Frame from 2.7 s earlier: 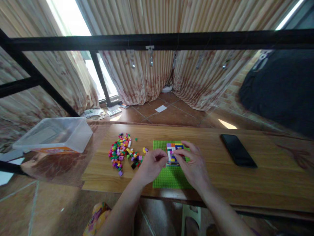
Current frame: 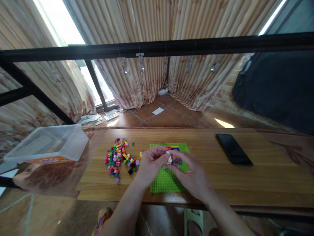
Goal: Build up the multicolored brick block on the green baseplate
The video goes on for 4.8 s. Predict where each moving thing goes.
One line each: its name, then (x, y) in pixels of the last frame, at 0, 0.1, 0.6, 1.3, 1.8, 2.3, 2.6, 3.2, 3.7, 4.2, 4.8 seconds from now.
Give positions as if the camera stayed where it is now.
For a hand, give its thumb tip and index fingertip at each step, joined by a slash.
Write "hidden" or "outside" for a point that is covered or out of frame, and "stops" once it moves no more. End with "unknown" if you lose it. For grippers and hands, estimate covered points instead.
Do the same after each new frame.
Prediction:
long white brick: (169, 159) (170, 159) (174, 159) (173, 156) (173, 158) (177, 156) (177, 156) (175, 155) (177, 155) stops
left hand: (172, 154)/(170, 152) (173, 157)/(171, 151) (156, 149)/(155, 146) (173, 160)/(164, 146) (172, 160)/(167, 148) (172, 159)/(167, 148) (172, 159)/(167, 147) (171, 154)/(165, 144) (171, 152)/(166, 145) stops
right hand: (170, 165)/(168, 154) (170, 167)/(168, 154) (176, 163)/(173, 153) (174, 163)/(172, 153) (174, 162)/(173, 155) (180, 160)/(174, 153) (180, 158)/(175, 155) (180, 157)/(173, 147) (184, 151)/(183, 147) (181, 153)/(177, 154) (180, 152)/(179, 156)

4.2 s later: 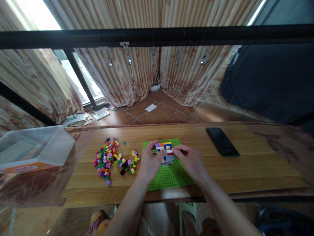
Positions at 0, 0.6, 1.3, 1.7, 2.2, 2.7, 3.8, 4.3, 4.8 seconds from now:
long white brick: (169, 151) (170, 151) (169, 149) (170, 149) (168, 153) (164, 153) (165, 153) (152, 172) (146, 177)
left hand: (164, 149)/(159, 142) (166, 150)/(160, 142) (163, 146)/(160, 142) (161, 146)/(160, 142) (160, 147)/(160, 143) (160, 150)/(160, 142) (163, 151)/(161, 143) (133, 153)/(137, 151) (140, 166)/(142, 164)
right hand: (173, 149)/(170, 151) (172, 149)/(172, 153) (172, 149)/(171, 149) (173, 150)/(172, 151) (170, 155)/(171, 158) (166, 159)/(168, 163) (168, 158)/(168, 163) (158, 174)/(158, 179) (151, 180)/(151, 184)

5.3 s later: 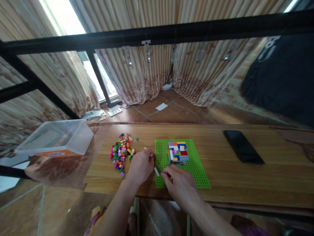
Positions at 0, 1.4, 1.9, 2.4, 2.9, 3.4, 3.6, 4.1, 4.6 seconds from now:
small orange brick: hidden (185, 148) (176, 152) stops
small red brick: (153, 163) (153, 163) (153, 163) (153, 163) (153, 163) (153, 163) (153, 163) (153, 163) (160, 160)
left hand: (149, 158)/(154, 158) (168, 149)/(168, 150) (171, 153)/(172, 153) (171, 154)/(173, 155) (172, 155)/(172, 155) (168, 154)/(170, 155) (156, 152)/(158, 153) (149, 160)/(151, 160) (149, 159)/(150, 162)
right hand: (164, 173)/(164, 179) (187, 151)/(184, 151) (180, 153)/(177, 153) (180, 153)/(176, 153) (180, 153)/(175, 153) (186, 151)/(181, 148) (192, 148)/(187, 146) (188, 150)/(184, 148) (190, 149)/(186, 146)

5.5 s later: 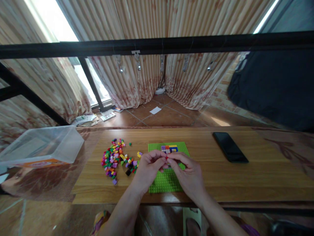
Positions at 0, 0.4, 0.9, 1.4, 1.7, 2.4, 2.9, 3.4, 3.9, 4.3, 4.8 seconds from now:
small red brick: (166, 158) (180, 151) (171, 154) (172, 153) (172, 153) (171, 153) (171, 152) (171, 153) (171, 153) (171, 153) hidden
small green brick: (147, 163) (147, 163) (147, 163) (147, 163) (147, 163) (147, 163) (147, 163) (147, 163) (150, 161) (154, 159) (158, 156)
left hand: (169, 159)/(169, 159) (165, 155)/(164, 156) (161, 156)/(163, 157) (161, 158)/(165, 159) (161, 158)/(166, 159) (163, 158)/(166, 158) (163, 159)/(165, 159) (141, 160)/(146, 161) (143, 164)/(148, 164) (144, 165)/(149, 166) (162, 160)/(160, 154)
right hand: (169, 160)/(165, 159) (182, 152)/(178, 151) (174, 154)/(169, 154) (175, 153)/(172, 153) (175, 152)/(173, 152) (170, 151)/(174, 148) (170, 151)/(174, 149) (179, 146)/(179, 148) (178, 147)/(178, 149) (178, 148)/(179, 149) (174, 155)/(170, 153)

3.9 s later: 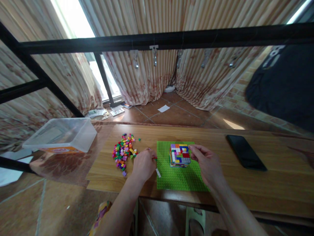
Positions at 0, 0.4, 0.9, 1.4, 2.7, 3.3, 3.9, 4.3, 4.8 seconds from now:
long white brick: (158, 173) (158, 173) (158, 173) (158, 173) (158, 173) (158, 173) (158, 173) (159, 173) (167, 160)
small green brick: (159, 156) (163, 155) (169, 153) (178, 157) (181, 155) (181, 154) (181, 155) (181, 155) hidden
left hand: (151, 160)/(156, 160) (153, 160)/(157, 162) (172, 157)/(170, 151) (180, 158)/(177, 150) (171, 159)/(174, 158) (172, 159)/(174, 158) (154, 173)/(162, 173) (154, 173)/(158, 178) (165, 162)/(166, 164)
right hand: (189, 146)/(189, 148) (189, 147)/(189, 148) (185, 153)/(180, 151) (183, 157)/(179, 155) (184, 154)/(181, 156) (184, 153)/(181, 156) (194, 150)/(188, 149) (194, 149)/(188, 148) (186, 155)/(182, 153)

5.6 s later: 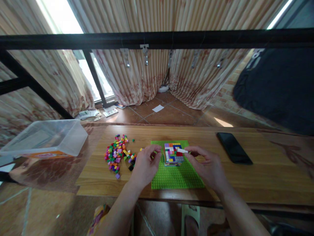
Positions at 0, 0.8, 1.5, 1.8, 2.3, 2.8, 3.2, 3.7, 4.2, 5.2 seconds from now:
left hand: (159, 154)/(163, 153) (171, 165)/(176, 154) (171, 165)/(177, 155) (167, 157)/(169, 147) (172, 152)/(166, 144) (174, 151)/(166, 142) (174, 149)/(166, 143) (139, 138)/(137, 135) (129, 141)/(129, 139) (148, 149)/(152, 150)
right hand: (186, 154)/(183, 152) (182, 155)/(179, 154) (181, 154)/(178, 153) (184, 152)/(183, 153) (181, 154)/(179, 155) (180, 153)/(178, 155) (182, 153)/(180, 152) (162, 167)/(159, 170) (144, 173)/(139, 170) (149, 159)/(145, 154)

